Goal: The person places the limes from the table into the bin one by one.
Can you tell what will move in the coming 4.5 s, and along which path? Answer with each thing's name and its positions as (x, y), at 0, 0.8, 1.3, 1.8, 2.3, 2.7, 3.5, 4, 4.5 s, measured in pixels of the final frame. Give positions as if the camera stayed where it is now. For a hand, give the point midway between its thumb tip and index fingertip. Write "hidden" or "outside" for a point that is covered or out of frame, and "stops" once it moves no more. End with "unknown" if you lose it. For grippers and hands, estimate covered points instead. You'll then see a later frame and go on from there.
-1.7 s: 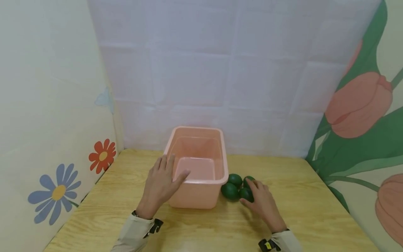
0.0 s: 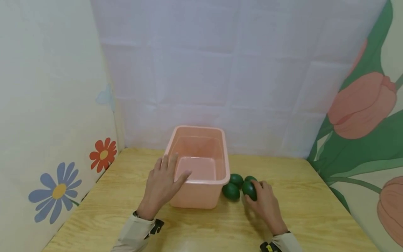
dark green lime: (249, 190) (247, 179) (244, 173) (238, 169) (227, 169) (221, 169) (195, 177) stops
right hand: (242, 188) (240, 175) (238, 170) (233, 168) (222, 167) (215, 167) (217, 169) (223, 168) (230, 166)

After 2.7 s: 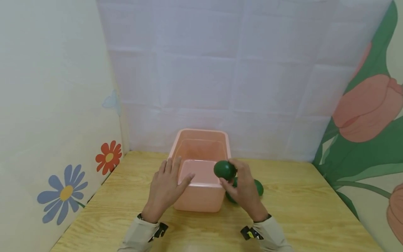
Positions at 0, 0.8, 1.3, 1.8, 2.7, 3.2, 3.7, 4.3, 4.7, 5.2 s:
dark green lime: (225, 170) (192, 182) stops
right hand: (219, 169) (221, 171) (227, 171) (234, 169) (239, 168) (242, 169) (243, 172) (246, 174) (245, 178) (244, 182)

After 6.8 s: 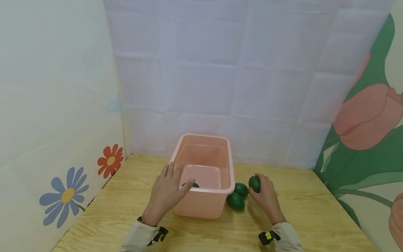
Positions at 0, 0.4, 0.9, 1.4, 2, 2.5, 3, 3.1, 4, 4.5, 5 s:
dark green lime: (255, 184) (254, 183) (252, 180) (249, 176) (248, 173) (243, 169) (235, 169) (233, 169) (208, 188) hidden hidden
right hand: (246, 181) (245, 179) (244, 175) (242, 170) (240, 168) (234, 167) (226, 167) (224, 167) (215, 171) (219, 171) (224, 171)

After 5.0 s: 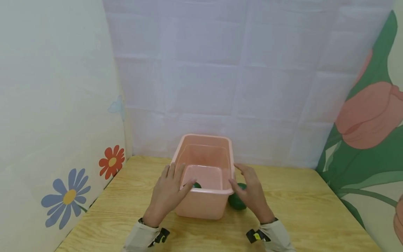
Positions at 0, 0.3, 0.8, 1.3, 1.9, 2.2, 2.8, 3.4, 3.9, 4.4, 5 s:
right hand: (225, 171) (228, 172) (233, 172) (234, 176) (232, 185) (229, 189) (227, 195) (226, 199) (226, 200) (229, 197) (232, 192)

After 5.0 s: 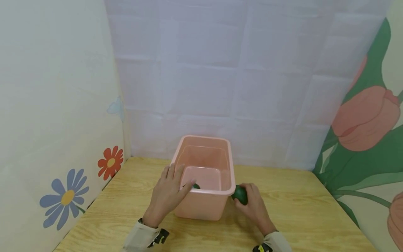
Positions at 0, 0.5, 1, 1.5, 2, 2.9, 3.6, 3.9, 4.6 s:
dark green lime: (240, 195) (244, 189) (246, 183) (246, 179) (241, 176) (224, 173) (192, 170) stops
right hand: (231, 193) (235, 186) (238, 181) (240, 177) (234, 173) (217, 171) (216, 173) (220, 172) (228, 171)

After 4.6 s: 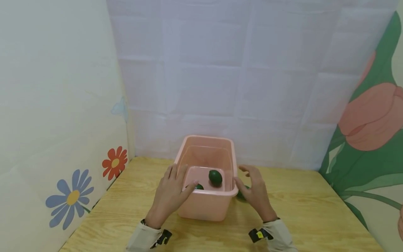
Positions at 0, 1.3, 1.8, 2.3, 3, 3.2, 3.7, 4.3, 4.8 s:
dark green lime: (243, 193) (243, 193) (243, 193) (243, 193) (243, 192) (243, 191) (243, 191) (245, 189) (248, 182)
right hand: (230, 172) (237, 175) (235, 178) (235, 183) (232, 189) (233, 190) (235, 192) (237, 187) (240, 180)

